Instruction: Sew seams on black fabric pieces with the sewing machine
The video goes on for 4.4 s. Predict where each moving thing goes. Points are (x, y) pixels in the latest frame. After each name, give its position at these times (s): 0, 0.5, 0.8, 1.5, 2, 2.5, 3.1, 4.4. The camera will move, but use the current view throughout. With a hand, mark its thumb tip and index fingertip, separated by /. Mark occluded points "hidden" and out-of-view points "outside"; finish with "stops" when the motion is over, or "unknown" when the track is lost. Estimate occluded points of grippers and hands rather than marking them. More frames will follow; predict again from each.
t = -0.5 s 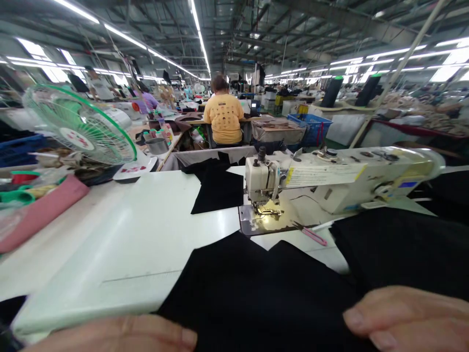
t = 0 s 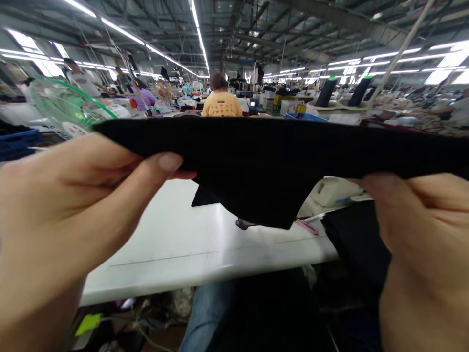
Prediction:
black fabric piece: hidden (248, 257) (247, 231) (245, 237) (239, 240) (239, 242) (241, 235) (232, 235)

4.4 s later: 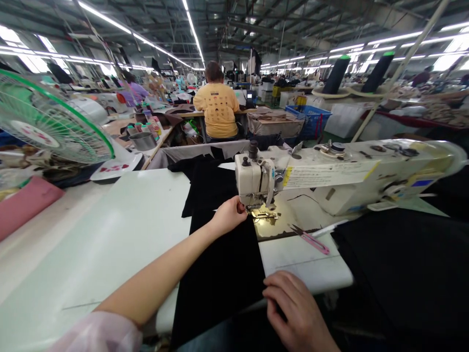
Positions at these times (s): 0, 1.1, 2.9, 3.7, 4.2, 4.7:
black fabric piece: (220, 271) (216, 201) (207, 208) stops
black fabric piece: hidden (419, 240) hidden (249, 279) (246, 296) (228, 319)
left hand: (245, 213)/(242, 212) (243, 236)/(255, 236) unknown
right hand: (278, 297)/(263, 298) (348, 243)/(350, 238) unknown

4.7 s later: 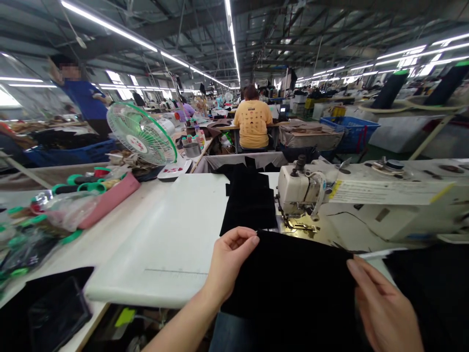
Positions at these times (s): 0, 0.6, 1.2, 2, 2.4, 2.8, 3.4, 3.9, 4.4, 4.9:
black fabric piece: (293, 288) (296, 282) (313, 288) (278, 273) (270, 259) (272, 238) (266, 203) (260, 199) (240, 196) (240, 196)
black fabric piece: hidden hidden hidden hidden hidden hidden outside outside (410, 316) (357, 260)
left hand: (259, 238)/(256, 238) (254, 235)/(244, 236) (254, 232)/(238, 233) (281, 222)/(281, 221) (283, 217)/(284, 211) (297, 294)/(303, 292) (284, 235)/(293, 238) (271, 223)/(284, 218) (347, 334)/(348, 247) (308, 239)/(327, 227)

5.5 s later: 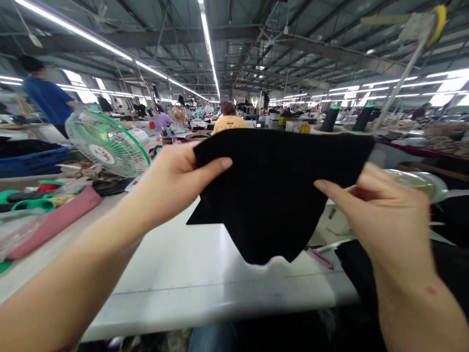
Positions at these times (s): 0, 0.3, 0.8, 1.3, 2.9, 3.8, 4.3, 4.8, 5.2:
black fabric piece: (271, 191) (263, 224) (253, 266) hidden (233, 267) (257, 253) (248, 250) (250, 263) (248, 251)

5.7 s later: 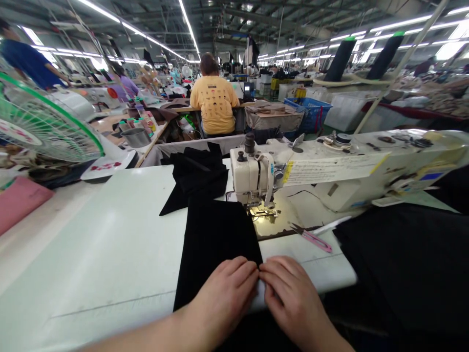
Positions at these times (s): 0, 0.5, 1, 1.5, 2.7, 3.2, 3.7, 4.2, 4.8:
black fabric piece: (216, 244) (211, 203) (210, 199) (193, 164) stops
black fabric piece: hidden hidden (429, 244) (452, 272) (373, 340) (277, 336) (236, 327) (216, 323) (227, 270)
left hand: (253, 288)/(262, 283) (238, 231)/(249, 228) (220, 219)/(232, 203) (209, 186)/(209, 186) outside/(326, 239) (237, 243)/(232, 230) unknown
right hand: (272, 280)/(256, 277) (255, 229)/(247, 230) (357, 242)/(358, 232) (399, 252)/(397, 253) outside/(374, 343) (337, 277)/(322, 259) unknown

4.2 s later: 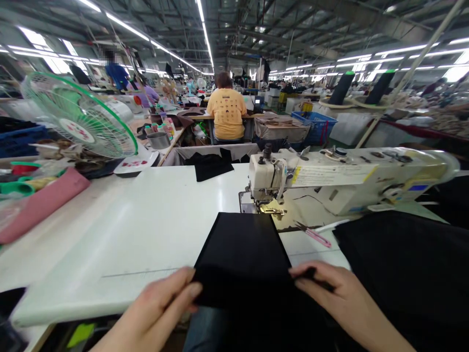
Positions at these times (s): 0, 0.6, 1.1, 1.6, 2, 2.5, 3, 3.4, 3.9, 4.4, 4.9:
black fabric piece: (244, 269) (244, 248) (242, 258) (246, 261) (244, 265) (252, 264) (235, 267) (238, 257) (241, 253) (235, 214) (230, 192)
right hand: (294, 276)/(291, 279) (269, 224)/(272, 226) (281, 236)/(284, 226) (293, 232)/(294, 228) (292, 234)/(296, 228) (293, 228)/(295, 230) (278, 281)/(275, 284) (287, 281)/(274, 281) (286, 279)/(272, 277) (273, 245)/(262, 243) (271, 219)/(264, 217)

